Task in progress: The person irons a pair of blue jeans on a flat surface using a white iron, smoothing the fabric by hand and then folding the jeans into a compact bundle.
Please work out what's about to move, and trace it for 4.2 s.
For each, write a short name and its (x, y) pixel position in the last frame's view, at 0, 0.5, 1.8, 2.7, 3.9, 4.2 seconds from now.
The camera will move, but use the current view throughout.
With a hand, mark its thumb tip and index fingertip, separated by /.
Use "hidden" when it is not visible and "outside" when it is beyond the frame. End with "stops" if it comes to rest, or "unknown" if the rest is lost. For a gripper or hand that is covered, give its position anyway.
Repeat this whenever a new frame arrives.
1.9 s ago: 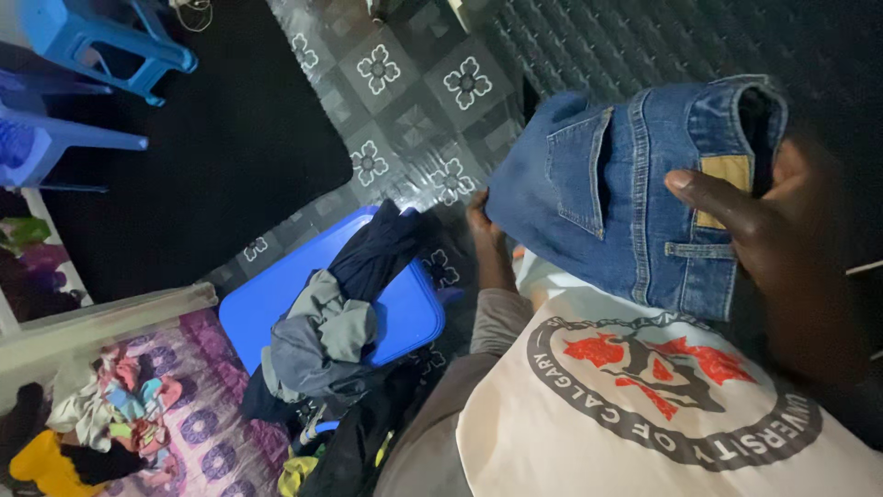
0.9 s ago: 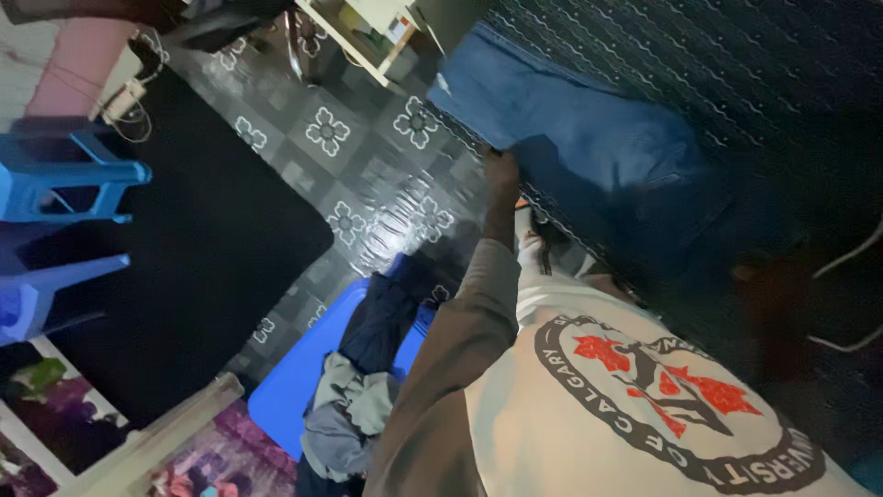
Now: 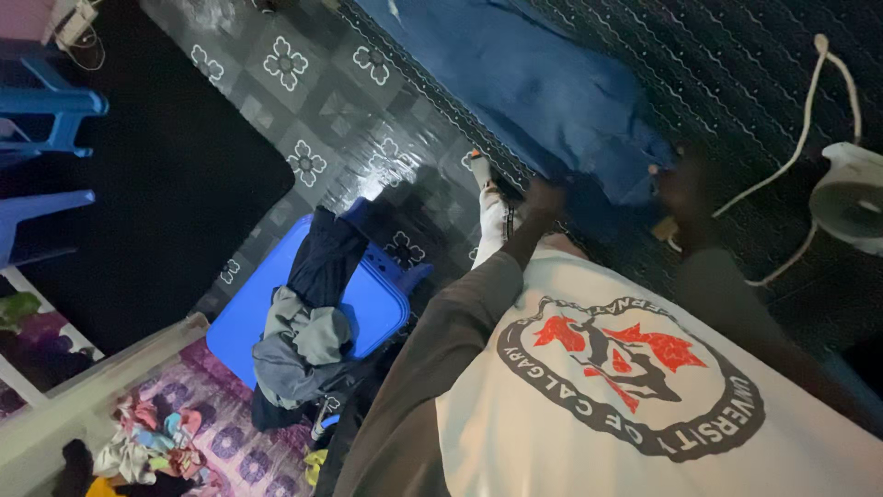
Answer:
blue jeans: (552, 104) (546, 122) (466, 65) (491, 119) (527, 126) (533, 125)
left hand: (574, 170)/(566, 171) (502, 148)/(496, 143) outside (376, 29)/(369, 5) (458, 11)/outside outside
right hand: (647, 160)/(673, 144) (660, 149)/(677, 135) outside (516, 88)/(528, 85) (583, 129)/(598, 129) (592, 126)/(605, 131)

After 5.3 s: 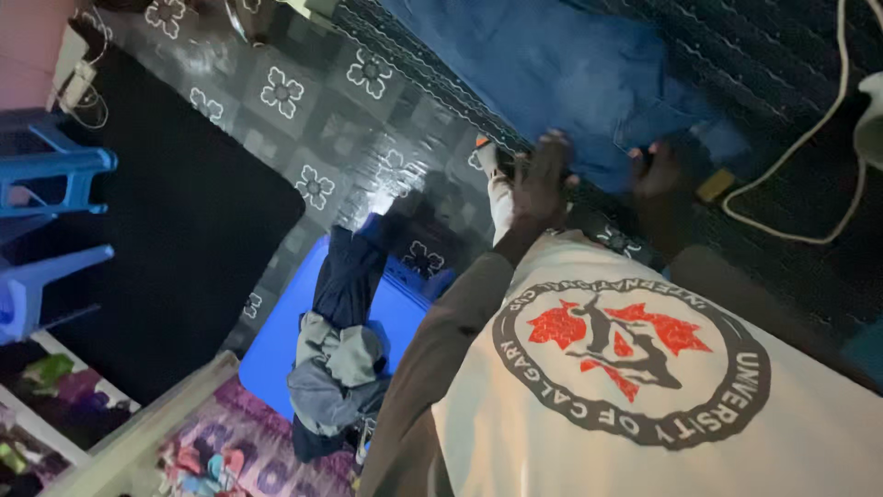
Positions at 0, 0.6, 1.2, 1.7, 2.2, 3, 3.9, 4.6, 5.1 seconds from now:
blue jeans: (579, 83) (559, 83) (536, 97) (538, 95) (533, 92) (536, 98) outside outside outside
left hand: (577, 188)/(568, 152) (528, 133)/(490, 113) (528, 135)/(495, 137) (502, 128)/(513, 132) (501, 127)/(497, 126) (497, 121)/(499, 131) (383, 24)/(391, 21) outside outside
right hand: (626, 164)/(634, 151) (626, 129)/(629, 121) (555, 84)/(577, 46) (553, 58)/(563, 30) (553, 45)/(562, 38) (552, 45)/(571, 43) outside outside outside

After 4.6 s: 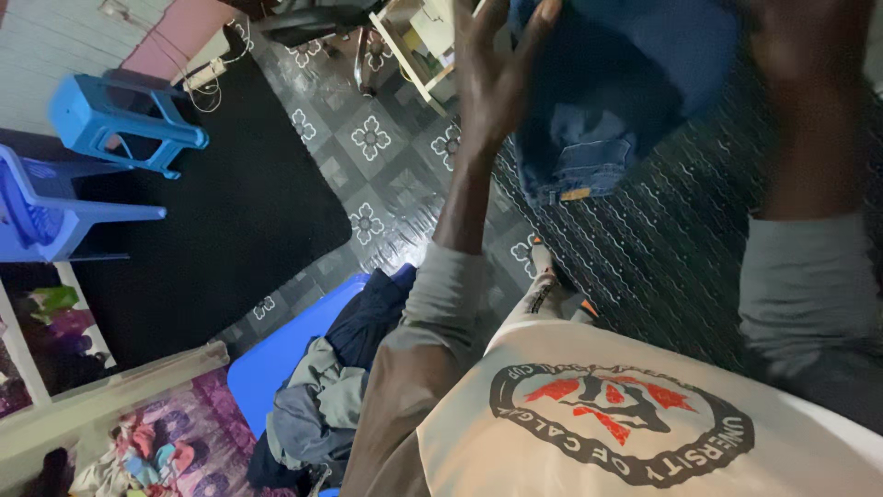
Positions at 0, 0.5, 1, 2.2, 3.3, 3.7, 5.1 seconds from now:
blue jeans: (614, 76) (623, 9) (621, 188) (577, 70) outside (603, 76) (706, 64)
left hand: (546, 25)/outside (551, 46)/(546, 26) (581, 306)/(586, 280) (585, 167)/(577, 164) (596, 183)/(565, 165) (589, 167)/(559, 150) (642, 267)/(619, 233)
right hand: (752, 5)/(743, 11) (772, 7)/outside (687, 255)/(693, 252) (608, 143)/(637, 127) (609, 173)/(627, 172) (660, 253)/(667, 260) (659, 239)/(679, 214)

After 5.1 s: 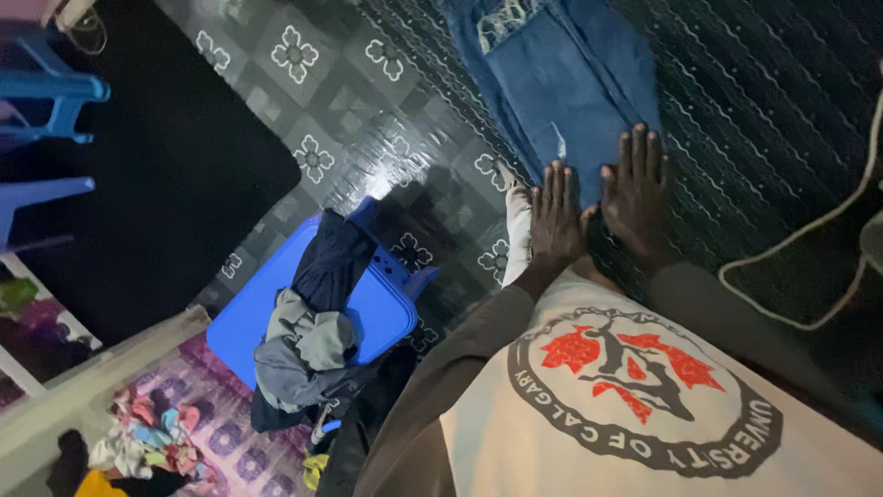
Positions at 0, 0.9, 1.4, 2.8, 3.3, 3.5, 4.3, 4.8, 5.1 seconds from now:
blue jeans: (573, 83) (557, 88) (567, 83) (546, 71) stops
white corded iron: (873, 242) hidden hidden outside outside outside (613, 248) (576, 237) (558, 225)
left hand: (591, 202)/(564, 165) (595, 167)/(580, 121) (601, 176)/(580, 135) (768, 276)/(783, 240) (804, 233)/(819, 201) (731, 252)/(734, 231) (563, 208)/(558, 203) (558, 212)/(560, 209) (561, 212)/(560, 211)
right hand: (607, 170)/(629, 133) (596, 105)/(616, 66) (615, 150)/(650, 115) outside (882, 256)/outside (869, 235)/(868, 244) (582, 195)/(587, 151) (558, 172)/(565, 134) (549, 170)/(554, 132)

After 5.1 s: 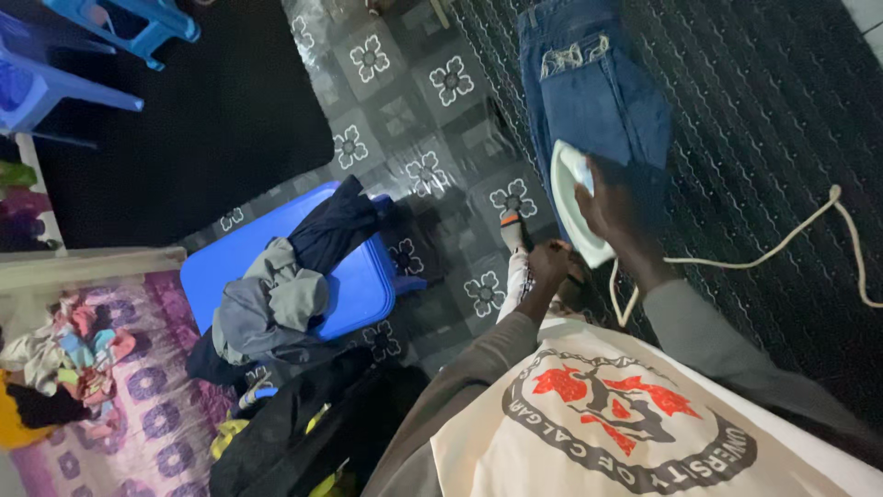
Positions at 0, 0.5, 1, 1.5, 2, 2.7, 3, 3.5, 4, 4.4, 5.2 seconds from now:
white corded iron: (581, 203) (584, 224) (598, 242) (628, 231) (586, 194) (556, 156) (566, 168) (596, 187) (601, 139) (609, 154) (643, 175)
left hand: (569, 246)/(568, 246) (560, 240)/(566, 239) (558, 241)/(559, 236) (561, 240)/(557, 240) (568, 240)/(554, 240) (571, 243)/(561, 249) (573, 238)/(560, 240) (568, 220)/(559, 203) (575, 155)/(567, 123) (575, 155)/(565, 124) (614, 146)/(629, 114)
right hand: (577, 189)/(590, 162) (583, 217)/(599, 185) (594, 234)/(612, 201) (623, 220)/(647, 193) (581, 178)/(598, 149) (550, 149)/(564, 116) (555, 160)/(566, 127) (589, 174)/(606, 143) (600, 125)/(624, 92) (609, 144)/(639, 110) (643, 160)/(684, 139)

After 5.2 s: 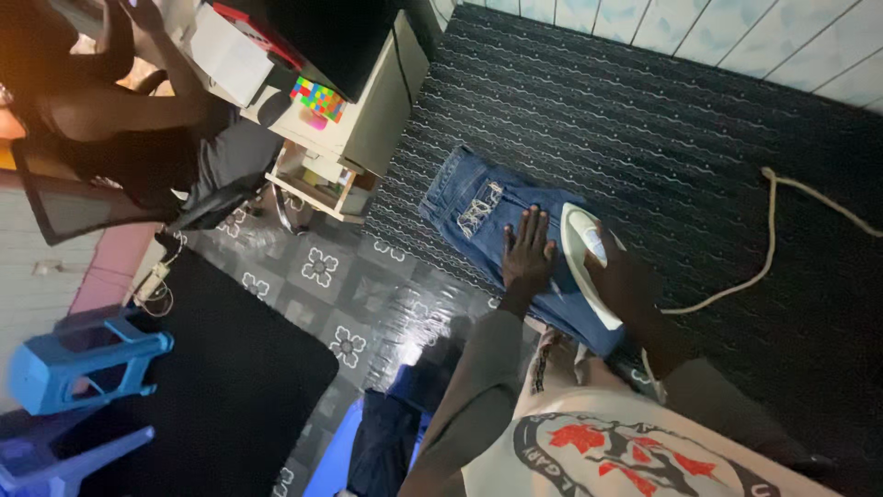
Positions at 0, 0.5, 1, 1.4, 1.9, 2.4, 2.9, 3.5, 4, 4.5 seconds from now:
blue jeans: (517, 242) (537, 240) (536, 230) (556, 212) (571, 206) (612, 196) stops
white corded iron: (590, 262) (631, 301) (649, 322) (638, 276) (626, 250) (612, 247) (606, 223) (594, 256) (573, 251) (579, 240)
left hand: (549, 242)/(541, 212) (555, 234)/(546, 206) (596, 298)/(590, 258) (591, 247)/(598, 216) (580, 247)/(582, 212) (578, 248)/(585, 216) (564, 237)/(567, 203) (546, 244)/(547, 209) (541, 245)/(540, 210) (549, 238)/(548, 203)
right hand: (581, 251)/(597, 216) (626, 291)/(644, 257) (649, 319)/(676, 292) (645, 267)/(675, 246) (634, 242)/(664, 225) (612, 240)/(640, 225) (610, 218)/(632, 203) (598, 232)/(623, 214) (574, 232)/(601, 213) (580, 236)/(607, 219)

